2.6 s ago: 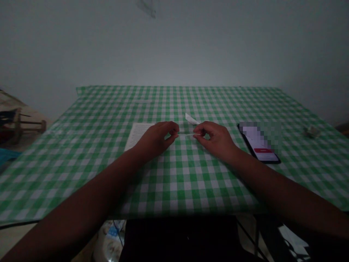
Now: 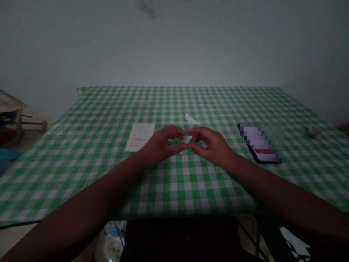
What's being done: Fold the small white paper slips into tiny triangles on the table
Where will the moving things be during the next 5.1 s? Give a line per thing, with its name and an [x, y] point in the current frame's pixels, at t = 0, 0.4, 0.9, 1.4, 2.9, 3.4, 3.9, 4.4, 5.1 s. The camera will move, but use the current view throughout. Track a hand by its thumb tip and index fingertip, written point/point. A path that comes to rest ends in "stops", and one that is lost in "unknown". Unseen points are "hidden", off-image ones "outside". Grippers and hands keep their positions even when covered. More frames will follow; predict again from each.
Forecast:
left hand: [186, 147]/[186, 136] [185, 145]/[185, 135] [187, 143]/[185, 134] [186, 143]/[185, 135] [186, 142]/[184, 136] [186, 138]/[182, 136] [181, 136]/[178, 133] [179, 145]/[181, 145] [182, 146]/[180, 145]
right hand: [189, 146]/[188, 133] [190, 144]/[188, 137] [192, 142]/[188, 136] [192, 142]/[185, 138] [188, 146]/[185, 135] [189, 149]/[186, 135] [189, 146]/[189, 132] [195, 143]/[187, 144] [184, 149]/[189, 145]

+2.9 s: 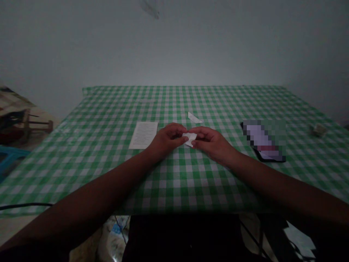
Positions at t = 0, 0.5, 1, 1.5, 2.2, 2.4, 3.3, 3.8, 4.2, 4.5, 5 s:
left hand: [189, 139]/[187, 133] [189, 135]/[185, 134] [184, 133]/[181, 131] [182, 142]/[184, 143] [185, 144]/[183, 143] [185, 143]/[183, 143] [182, 143]/[182, 142] [176, 140]/[183, 142] [181, 143]/[183, 143] [180, 144]/[183, 144] [178, 144]/[185, 147]
right hand: [191, 143]/[188, 132] [191, 146]/[189, 133] [192, 143]/[192, 130] [197, 140]/[190, 142] [187, 147]/[191, 142] [187, 146]/[192, 142] [188, 147]/[192, 142] [183, 144]/[192, 142] [186, 147]/[192, 143] [190, 151]/[192, 144] [192, 154]/[186, 147]

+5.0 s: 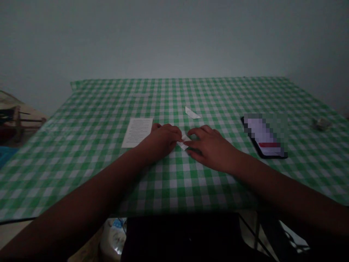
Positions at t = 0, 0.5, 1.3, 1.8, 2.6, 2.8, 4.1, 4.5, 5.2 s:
left hand: [174, 142]/[182, 145] [177, 144]/[182, 145] [176, 147]/[184, 147] [182, 150]/[185, 147] [184, 154]/[184, 148] [185, 154]/[186, 149] [181, 141]/[180, 143] [181, 136]/[179, 137] [185, 143]/[186, 135]
right hand: [188, 152]/[182, 145] [195, 151]/[197, 150] [193, 145]/[186, 145] [193, 146]/[181, 138] [198, 149]/[194, 148] [194, 150]/[190, 145] [194, 139]/[193, 143] [190, 138]/[189, 139] [190, 140]/[191, 141]

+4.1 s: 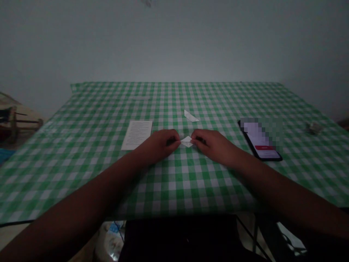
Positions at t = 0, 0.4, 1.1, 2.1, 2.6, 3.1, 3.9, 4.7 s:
left hand: [180, 143]/[179, 145] [180, 139]/[178, 139] [184, 145]/[185, 138] [184, 144]/[185, 141] [184, 143]/[184, 141] [185, 146]/[185, 145] [179, 147]/[186, 145] [173, 142]/[186, 139]
right hand: [193, 141]/[192, 145] [189, 141]/[188, 141] [188, 142]/[190, 143] [187, 143]/[194, 141] [187, 142]/[193, 140] [187, 146]/[190, 139] [190, 148]/[190, 141] [193, 142]/[191, 138]

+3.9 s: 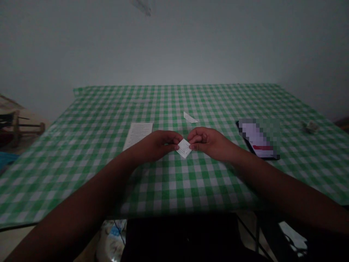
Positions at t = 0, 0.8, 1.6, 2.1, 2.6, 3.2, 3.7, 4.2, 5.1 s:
small white folded paper slip: [184, 148] [183, 142] [183, 137] [181, 143] [183, 147] [183, 143] [187, 141] [189, 136] [188, 139]
left hand: [179, 148]/[185, 146] [174, 143]/[186, 140] [180, 138]/[180, 135] [180, 139]/[181, 134] [183, 143]/[182, 137] [183, 143]/[180, 136] [187, 149]/[187, 143] [186, 144]/[183, 143] [184, 139]/[184, 140]
right hand: [190, 148]/[189, 142] [193, 143]/[190, 139] [193, 144]/[188, 142] [190, 151]/[185, 146] [189, 155]/[183, 150] [186, 151]/[185, 150] [186, 145]/[190, 144] [188, 141]/[195, 139] [188, 139]/[189, 138]

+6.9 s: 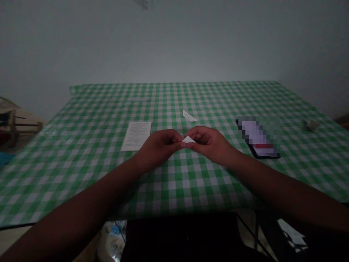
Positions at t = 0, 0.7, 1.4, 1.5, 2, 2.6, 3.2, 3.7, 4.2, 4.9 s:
left hand: [188, 146]/[181, 147] [186, 145]/[182, 146] [185, 144]/[183, 146] [185, 144]/[183, 146] [181, 146]/[185, 145] [184, 147]/[185, 147] [181, 145]/[183, 144] [180, 145]/[186, 136] [186, 151]/[185, 144] [189, 149]/[184, 140]
right hand: [185, 147]/[185, 140] [193, 145]/[188, 135] [187, 148]/[185, 140] [187, 147]/[185, 139] [191, 145]/[185, 140] [188, 148]/[188, 140] [191, 145]/[192, 140] [192, 140]/[191, 136] [188, 139]/[188, 137] [185, 144]/[186, 141]

